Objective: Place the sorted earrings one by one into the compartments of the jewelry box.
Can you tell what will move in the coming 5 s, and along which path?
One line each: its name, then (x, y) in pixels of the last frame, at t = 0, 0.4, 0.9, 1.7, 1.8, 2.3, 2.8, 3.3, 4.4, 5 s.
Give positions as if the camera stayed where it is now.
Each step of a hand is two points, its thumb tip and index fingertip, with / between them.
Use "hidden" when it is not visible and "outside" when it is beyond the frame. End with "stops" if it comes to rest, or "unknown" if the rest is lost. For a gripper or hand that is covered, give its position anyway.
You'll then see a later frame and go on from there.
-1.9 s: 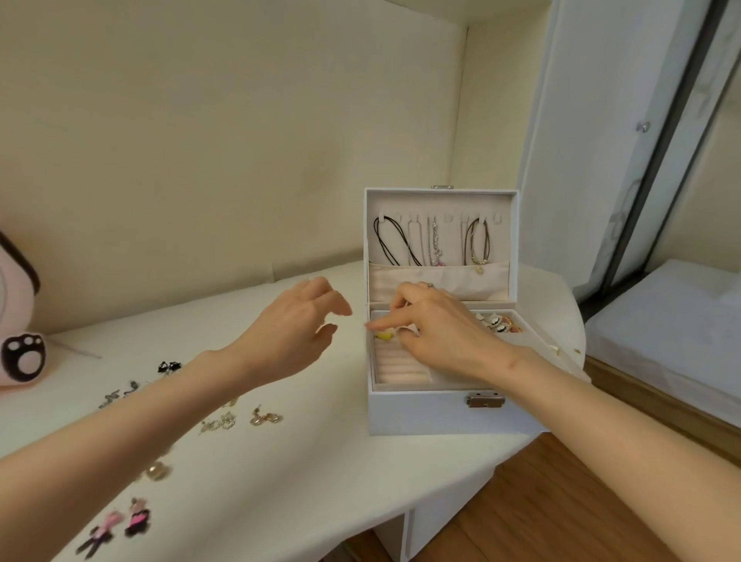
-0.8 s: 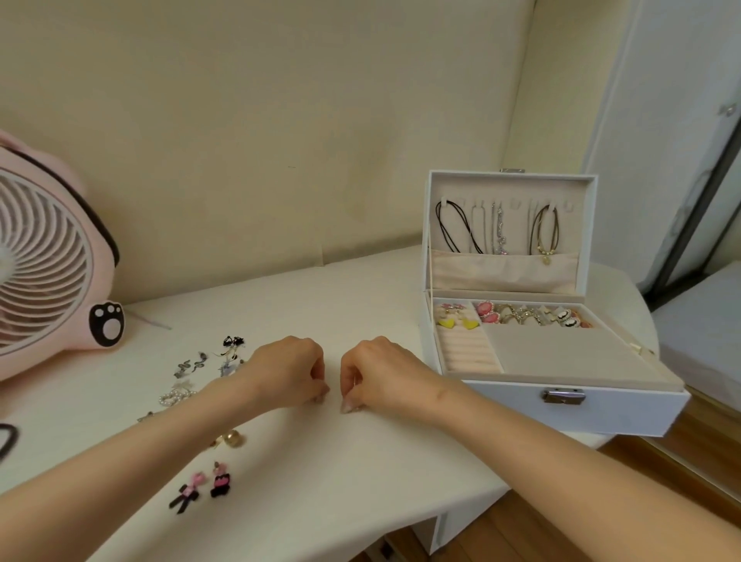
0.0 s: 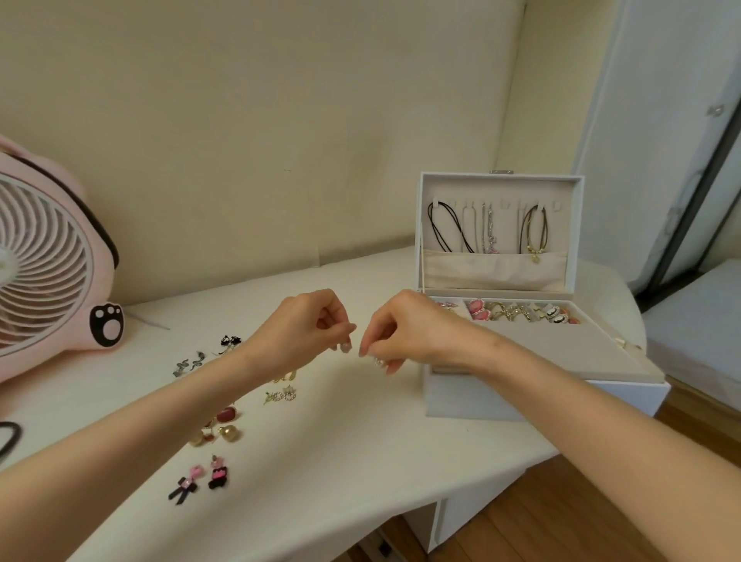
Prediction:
round crystal earring: (346, 344) (401, 341) (420, 345) (440, 332) (443, 331) (438, 325) (436, 325) (437, 324) (432, 327) (432, 329)
round crystal earring: (380, 363) (426, 326) (458, 350) (470, 320) (470, 320) (448, 324) (444, 326) (448, 324) (445, 324) (453, 315)
left hand: (354, 323)/(346, 330) (409, 319)/(402, 325) (430, 325)/(422, 331) (442, 324)/(444, 321) (444, 324)/(445, 321) (439, 309)/(442, 309) (442, 313)/(441, 317) (443, 312)/(443, 317) (441, 315)/(433, 315) (444, 317)/(441, 317)
right hand: (378, 346)/(363, 352) (424, 318)/(421, 322) (471, 338)/(458, 332) (472, 323)/(472, 319) (473, 320)/(472, 316) (454, 318)/(449, 319) (446, 323)/(443, 319) (454, 322)/(443, 317) (445, 325)/(442, 319) (462, 317)/(449, 311)

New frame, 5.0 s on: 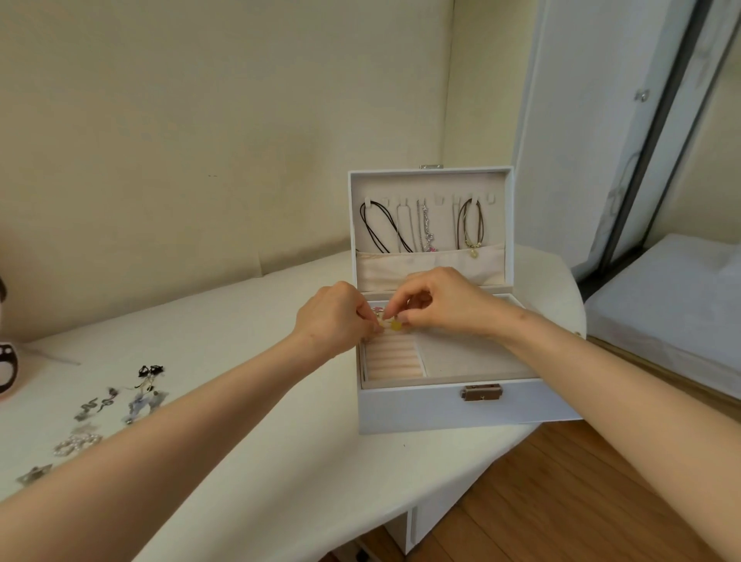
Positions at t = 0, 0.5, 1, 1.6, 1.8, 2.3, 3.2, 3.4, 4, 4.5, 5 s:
round crystal earring: (388, 321) (400, 321) (395, 324) (393, 325) (393, 326) (394, 326) (387, 334) stops
left hand: (380, 323)/(378, 324) (382, 328)/(361, 317) (372, 323)/(370, 319) (379, 327)/(367, 325) (380, 328)/(367, 333) (373, 324)/(374, 324) (374, 318)/(370, 316) (369, 300)/(368, 294) (363, 303)/(381, 307) (369, 314)/(391, 323) (368, 315)/(375, 315)

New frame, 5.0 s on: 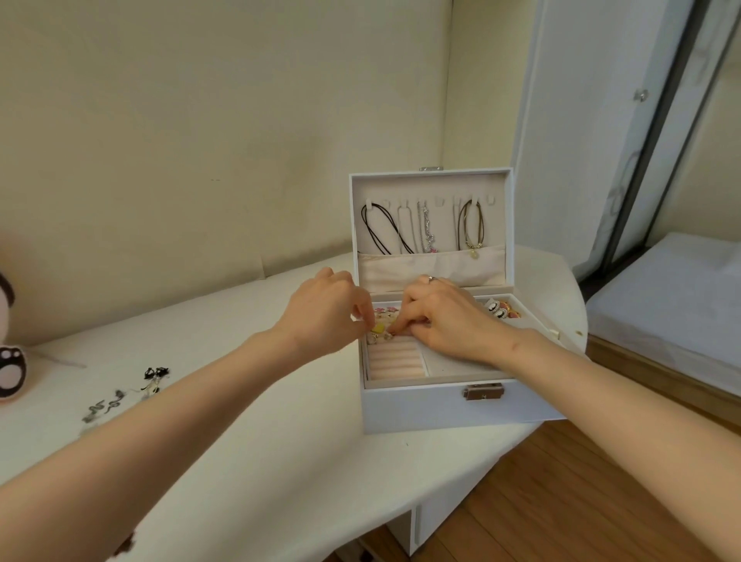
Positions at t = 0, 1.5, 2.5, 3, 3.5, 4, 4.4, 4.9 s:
gold hoop earring: hidden hidden hidden (190, 417) (204, 402) (204, 382) (323, 335) (370, 328)
gold hoop earring: hidden hidden hidden (202, 417) (216, 399) (217, 386) (373, 331) (408, 327)
left hand: (370, 317)/(377, 316) (387, 322)/(384, 316) (330, 322)/(331, 318) (176, 388)/(182, 392) (217, 400)/(213, 382) (218, 386)/(209, 380) (336, 342)/(325, 339) (369, 319)/(372, 320)
right hand: (402, 322)/(384, 330) (387, 331)/(382, 328) (372, 324)/(361, 318) (224, 411)/(213, 412) (204, 404)/(218, 389) (235, 374)/(223, 381) (374, 321)/(370, 320) (414, 328)/(396, 325)

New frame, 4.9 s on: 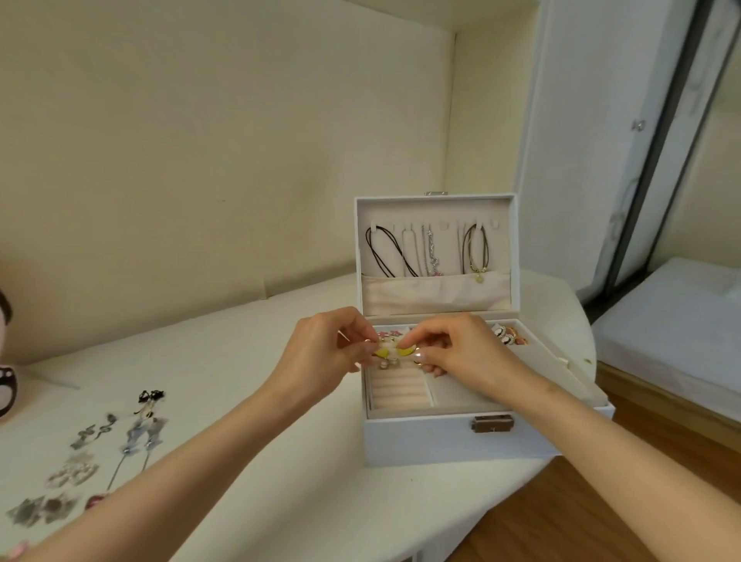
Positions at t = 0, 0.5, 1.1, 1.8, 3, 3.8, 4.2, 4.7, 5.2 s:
gold hoop earring: (374, 353) (390, 364) (393, 374) (385, 375) stops
gold hoop earring: (412, 352) (407, 364) (404, 373) stops
left hand: (372, 344)/(376, 345) (393, 363)/(388, 362) (387, 380)/(382, 380) (363, 356)/(386, 361) (336, 354)/(376, 349) (338, 361)/(386, 349) (331, 372)/(379, 364) (332, 363)/(373, 347) (201, 428)/(198, 425)
right hand: (418, 354)/(401, 351) (409, 369)/(400, 359) (408, 372)/(397, 370) (423, 345)/(389, 352) (423, 336)/(391, 341) (414, 340)/(380, 354) (420, 340)/(385, 355) (409, 337)/(375, 344) (253, 440)/(221, 440)

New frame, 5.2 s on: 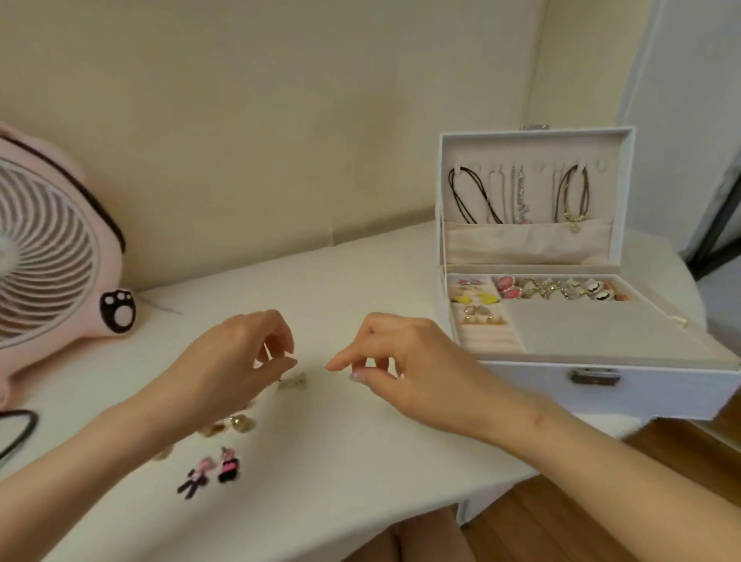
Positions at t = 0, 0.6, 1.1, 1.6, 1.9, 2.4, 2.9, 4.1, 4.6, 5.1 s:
sparkly rhinestone earring: (284, 384) (288, 385) (294, 370) (397, 331) (455, 313) (476, 310) (486, 325) (483, 333) stops
sparkly rhinestone earring: (299, 380) (301, 383) (316, 365) (439, 321) (498, 316) (510, 322) (507, 332) (495, 334) stops
left hand: (298, 353)/(295, 350) (296, 382)/(283, 378) (292, 359)/(295, 365) (413, 342)/(400, 330) (459, 317)/(454, 313) (475, 316)/(477, 306) (487, 321)/(483, 311) (487, 318)/(488, 308) (486, 323)/(492, 313) (454, 323)/(475, 338)
right hand: (351, 366)/(322, 364) (299, 376)/(298, 374) (316, 355)/(317, 358) (435, 315)/(441, 316) (496, 311)/(501, 311) (509, 313)/(512, 311) (501, 326)/(502, 323) (487, 326)/(492, 322) (500, 320)/(491, 321) (524, 322)/(488, 320)

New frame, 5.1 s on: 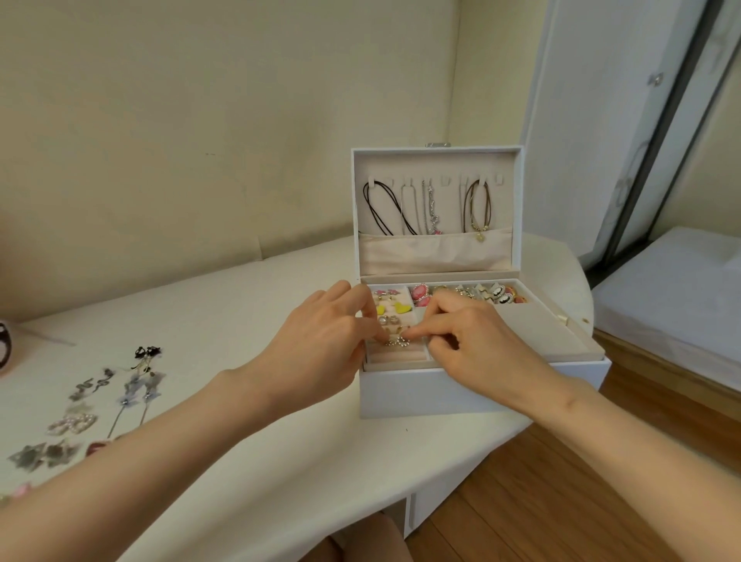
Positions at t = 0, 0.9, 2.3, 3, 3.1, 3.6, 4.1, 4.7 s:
left hand: (357, 336)/(384, 348) (335, 347)/(388, 355) (385, 335)/(385, 334) (380, 332)/(385, 334) (384, 321)/(391, 322) (377, 329)/(395, 330) (381, 328)/(397, 329) (377, 320)/(356, 308)
right hand: (428, 329)/(396, 330) (385, 335)/(378, 332) (390, 332)/(387, 335) (398, 327)/(385, 330) (403, 328)/(386, 332) (417, 329)/(386, 342) (419, 332)/(387, 337) (545, 301)/(560, 302)

